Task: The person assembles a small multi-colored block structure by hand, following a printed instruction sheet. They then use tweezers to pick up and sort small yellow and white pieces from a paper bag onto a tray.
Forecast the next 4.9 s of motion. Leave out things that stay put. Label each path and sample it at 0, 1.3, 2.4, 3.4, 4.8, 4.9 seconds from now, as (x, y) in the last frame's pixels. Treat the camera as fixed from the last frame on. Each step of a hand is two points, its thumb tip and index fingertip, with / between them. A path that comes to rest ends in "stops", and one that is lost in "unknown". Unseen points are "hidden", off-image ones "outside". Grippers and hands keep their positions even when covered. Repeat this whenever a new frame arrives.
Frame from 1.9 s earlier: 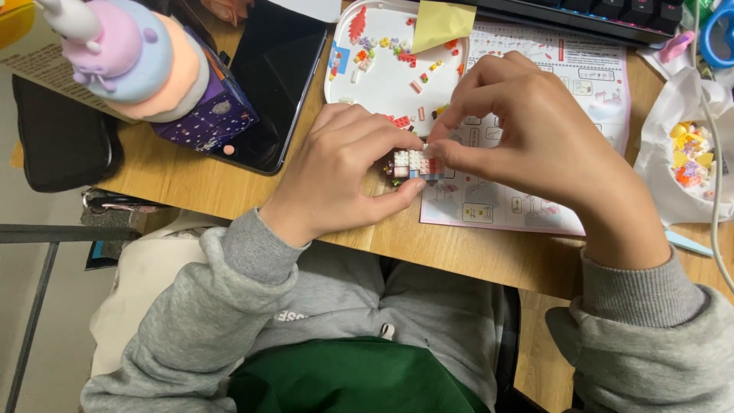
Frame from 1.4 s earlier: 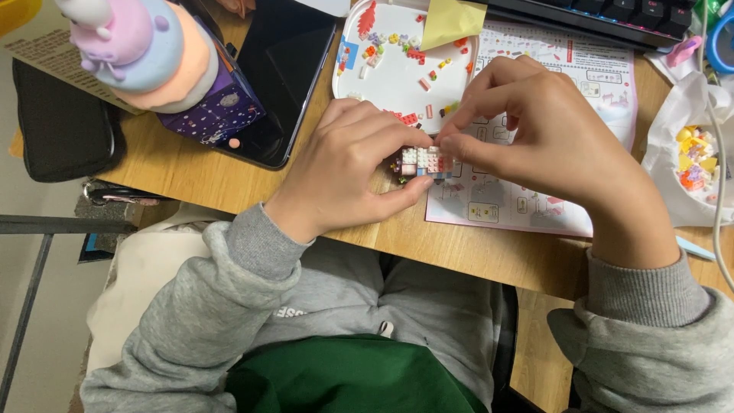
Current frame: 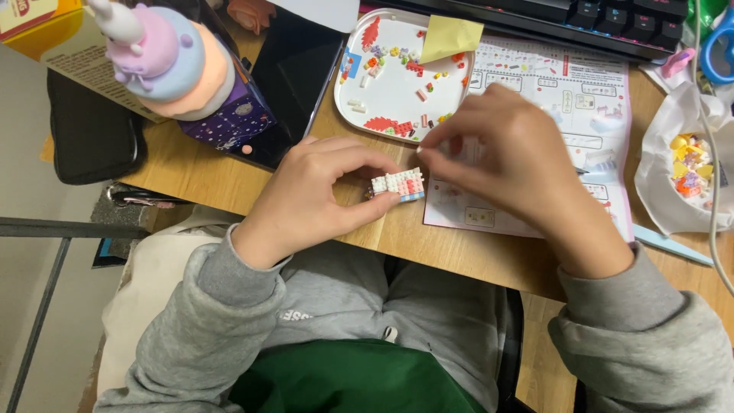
small multi-colored block structure: (397, 185) (458, 175) (458, 175) (448, 175) (422, 142) (425, 144)
tiny white block piece: (419, 150) (461, 153) (459, 157) hidden hidden hidden
left hand: (398, 196)/(399, 175) (454, 156)/(456, 160) (457, 165)/(453, 167) (453, 189)/(452, 166) (414, 149)/(424, 132) (416, 146)/(430, 133)
right hand: (424, 156)/(430, 151) (467, 153)/(467, 157) (467, 157)/(467, 159) (480, 143)/(473, 135) (520, 79)/(518, 93) (516, 82)/(514, 95)

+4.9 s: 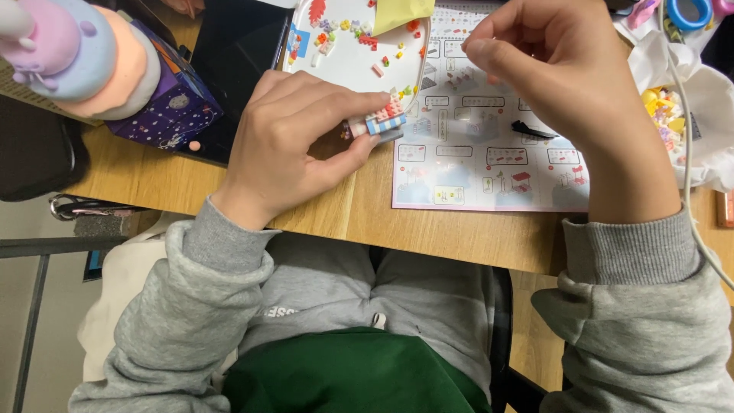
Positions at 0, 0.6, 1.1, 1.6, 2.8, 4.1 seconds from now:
small multi-colored block structure: (378, 120) (392, 134) (390, 143) (391, 145) (368, 116) (389, 146)
left hand: (372, 124)/(384, 107) (382, 141)/(396, 129) (381, 154)/(386, 138) (381, 162)/(385, 124) (353, 126)/(368, 110) (377, 160)/(382, 134)
right hand: (473, 43)/(473, 59) (460, 60)/(462, 76) (488, 71)/(482, 67) (431, 107)/(433, 97) (480, 62)/(479, 63) (443, 86)/(449, 83)

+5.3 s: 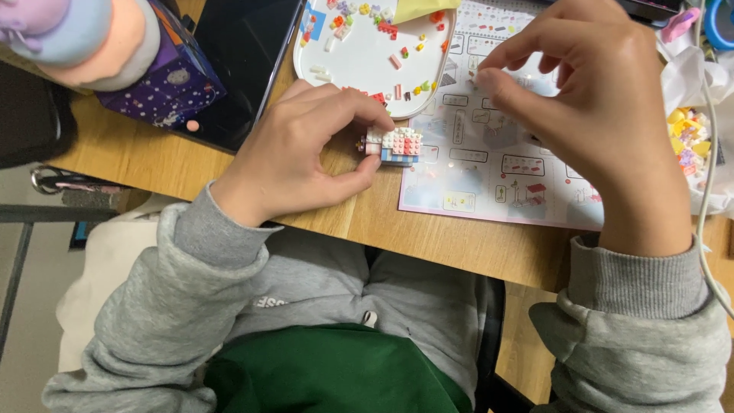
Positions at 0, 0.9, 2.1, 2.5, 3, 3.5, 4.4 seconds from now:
small multi-colored block structure: (393, 145) (390, 143) (389, 136) (394, 141) (393, 151) (386, 160) (390, 166)
left hand: (374, 154)/(386, 133) (375, 147)/(389, 124) (376, 145)/(390, 122) (377, 150)/(388, 125) (391, 185)/(377, 148) (375, 189)/(408, 107) (397, 187)/(401, 121)
right hand: (487, 75)/(491, 73) (539, 42)/(538, 40) (519, 53)/(518, 51) (439, 113)/(444, 108) (415, 148)/(412, 136) (412, 158)/(404, 155) (424, 154)/(440, 154)

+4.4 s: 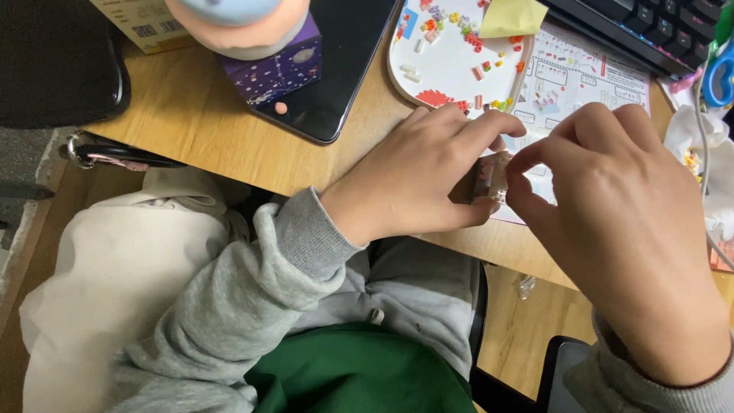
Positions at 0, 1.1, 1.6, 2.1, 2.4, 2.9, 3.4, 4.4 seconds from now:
small multi-colored block structure: (492, 179) (506, 194) (517, 192) (515, 193) (514, 191) (515, 191) (516, 189) (519, 200)
left hand: (492, 199)/(517, 139) (496, 213)/(514, 171) (493, 197)/(524, 167) (494, 198)/(524, 168) (494, 198)/(518, 169) (494, 199)/(517, 169) (496, 198)/(520, 169) (507, 233)/(527, 169)
right hand: (519, 170)/(533, 172) (529, 172)/(541, 168) (529, 215)/(536, 200) (513, 211)/(523, 191) (512, 197)/(523, 198) (510, 201)/(522, 196) (511, 201)/(520, 199) (546, 232)/(578, 181)

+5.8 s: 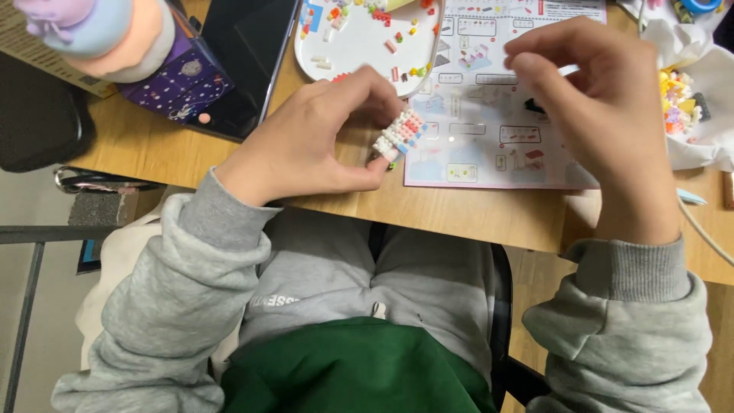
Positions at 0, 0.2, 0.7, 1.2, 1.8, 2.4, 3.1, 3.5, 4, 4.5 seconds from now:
small multi-colored block structure: (399, 135) (391, 133) (387, 129) (383, 123) (383, 121) (392, 121) (469, 113) (469, 113) (473, 111) (497, 42)
small black tweezers: (534, 106) (534, 106) (534, 106) (534, 106) (532, 91) (530, 74) (574, 68) stops
left hand: (382, 160)/(392, 115) (365, 151)/(392, 122) (390, 144)/(387, 119) (382, 139)/(385, 105) (382, 139)/(380, 107) (397, 146)/(389, 96) (471, 132)/(468, 106) (478, 124)/(467, 110) (473, 127)/(471, 91) (380, 97)/(381, 68)
right hand: (522, 60)/(512, 56) (512, 68)/(503, 65) (543, 51)/(527, 47) (629, 56)/(591, 26) (531, 80)/(520, 48) (567, 86)/(532, 56) (485, 131)/(481, 93) (481, 131)/(484, 100) (475, 141)/(482, 97) (500, 62)/(514, 20)

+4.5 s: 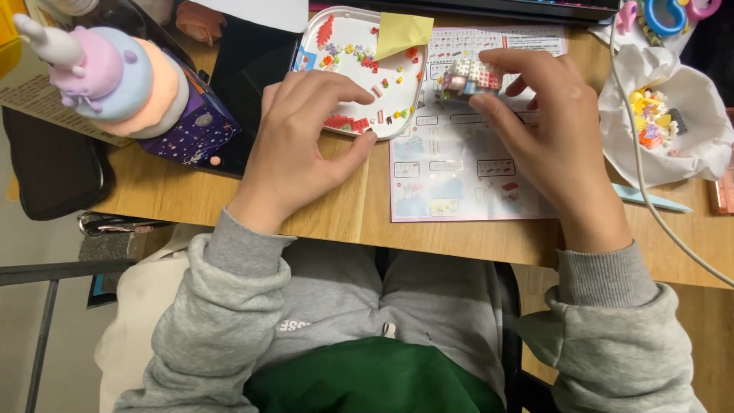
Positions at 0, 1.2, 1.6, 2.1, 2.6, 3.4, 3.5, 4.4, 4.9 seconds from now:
small multi-colored block structure: (471, 78) (472, 82) (476, 83) (475, 84) (468, 93) (452, 124) (454, 124) (459, 96) (462, 88)
left hand: (369, 133)/(368, 109) (371, 141)/(373, 132) (370, 138)/(374, 133) (372, 137)/(373, 136) (368, 135)/(373, 134) (369, 132)/(375, 126) (369, 131)/(374, 126) (365, 121)/(368, 116) (353, 121)/(360, 120)
right hand: (476, 96)/(484, 59) (534, 105)/(530, 52) (492, 102)/(498, 55) (487, 100)/(501, 51) (479, 110)/(484, 77) (460, 150)/(489, 86) (462, 150)/(493, 84) (466, 118)/(489, 73) (482, 106)/(480, 80)

